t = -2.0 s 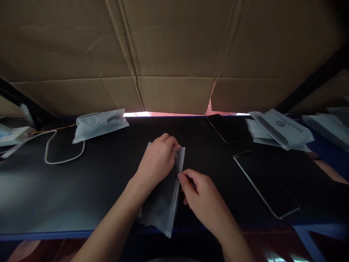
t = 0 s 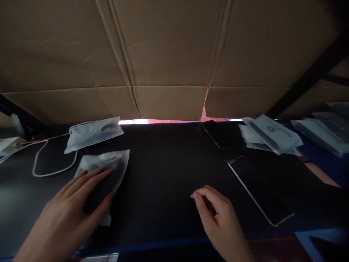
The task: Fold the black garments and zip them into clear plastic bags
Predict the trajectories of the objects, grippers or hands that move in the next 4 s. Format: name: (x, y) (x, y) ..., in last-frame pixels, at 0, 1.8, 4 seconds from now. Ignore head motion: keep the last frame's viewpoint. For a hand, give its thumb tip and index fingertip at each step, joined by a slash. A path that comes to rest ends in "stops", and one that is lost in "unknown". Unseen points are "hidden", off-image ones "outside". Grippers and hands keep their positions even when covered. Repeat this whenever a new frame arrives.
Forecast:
right hand: (194, 194)/(191, 208) (189, 193)/(188, 172) (201, 183)/(194, 174)

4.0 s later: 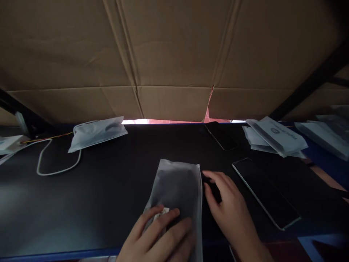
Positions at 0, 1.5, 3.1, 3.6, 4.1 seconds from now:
black garment: hidden (196, 195) (190, 194) (176, 198) (178, 194)
right hand: (207, 184)/(200, 175) (220, 182)/(217, 168) (223, 194)/(210, 177) (229, 194)/(218, 182) (230, 155)/(228, 153)

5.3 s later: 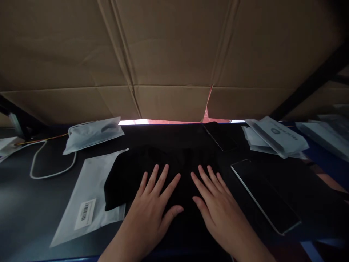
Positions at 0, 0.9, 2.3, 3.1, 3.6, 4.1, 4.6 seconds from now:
black garment: (172, 186) (179, 196) (170, 202) (168, 193) (166, 190) (188, 191) (192, 190)
left hand: (181, 205)/(183, 175) (162, 168)/(164, 155) (142, 224)/(154, 225) (184, 203)/(187, 175) (107, 186)/(103, 177) (174, 179)/(170, 190) (176, 194)/(176, 167)
right hand: (193, 195)/(189, 172) (204, 163)/(196, 153) (233, 219)/(228, 216) (201, 191)/(194, 172) (205, 191)/(201, 171) (207, 190)/(204, 170) (208, 190)/(202, 170)

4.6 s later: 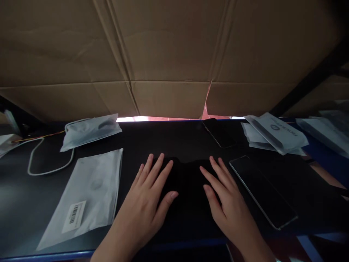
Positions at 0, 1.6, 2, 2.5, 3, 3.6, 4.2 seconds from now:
frosted zip bag with barcode label: (88, 193) (88, 193) (88, 193) (116, 192) (142, 192) (151, 188) (151, 189)
black garment: (188, 187) (200, 189) (195, 188) (190, 187) (197, 182) stops
left hand: (172, 190)/(172, 164) (209, 207)/(200, 171) (204, 204)/(200, 170) unknown
right hand: (205, 186)/(198, 167) (213, 186)/(207, 167) (202, 188)/(195, 168) (202, 188)/(198, 169) (170, 212)/(153, 200) (168, 211)/(159, 211) (173, 221)/(157, 223)

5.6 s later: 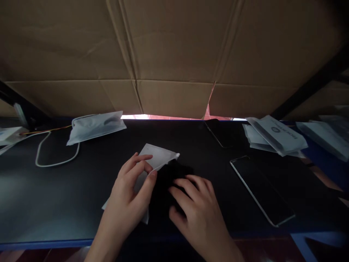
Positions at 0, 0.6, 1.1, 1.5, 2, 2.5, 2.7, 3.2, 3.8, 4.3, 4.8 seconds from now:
frosted zip bag with barcode label: (145, 178) (140, 182) (148, 181) (152, 185) (148, 186) (151, 191) (151, 189) (147, 195) (160, 205) (161, 204) (163, 201)
black garment: (172, 188) (160, 186) (154, 184) (150, 187) (146, 188) (148, 193) (149, 191) (147, 197) (159, 208) (160, 207) (162, 204)
left hand: (155, 171)/(154, 178) (152, 183)/(161, 166) (147, 193)/(161, 169) (142, 194)/(158, 172) (146, 197)/(152, 166) (152, 208)/(156, 168) (153, 205)/(157, 168) (166, 165)/(169, 153) (182, 160)/(182, 170) (177, 156)/(178, 167) (176, 152)/(175, 165)
right hand: (175, 199)/(167, 191) (153, 220)/(147, 194) (134, 191)/(133, 164) (130, 205)/(125, 169) (139, 197)/(135, 162) (161, 201)/(147, 185) (157, 192)/(146, 168) (188, 184)/(178, 177) (186, 163)/(184, 173) (180, 172)/(182, 186) (170, 193)/(168, 192)

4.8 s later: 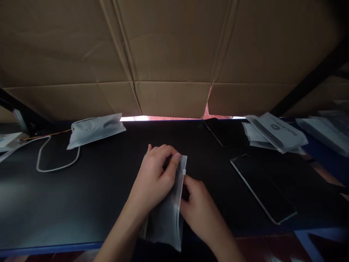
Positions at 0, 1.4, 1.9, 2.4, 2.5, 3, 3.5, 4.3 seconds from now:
frosted zip bag with barcode label: (165, 202) (153, 183) (150, 181) (88, 191) (88, 191) (88, 191) (115, 191) (158, 189)
black garment: (164, 205) (154, 183) (151, 183) (93, 191) (93, 191) (93, 191) (119, 190) (161, 189)
left hand: (176, 153)/(176, 166) (167, 166)/(166, 149) (153, 202)/(166, 181) unknown
right hand: (172, 194)/(169, 193) (191, 196)/(186, 199) (197, 190)/(195, 175) (197, 189)/(195, 176) (196, 189)/(193, 176) (191, 193)/(191, 171) (191, 195)/(191, 170) (197, 192)/(193, 176)

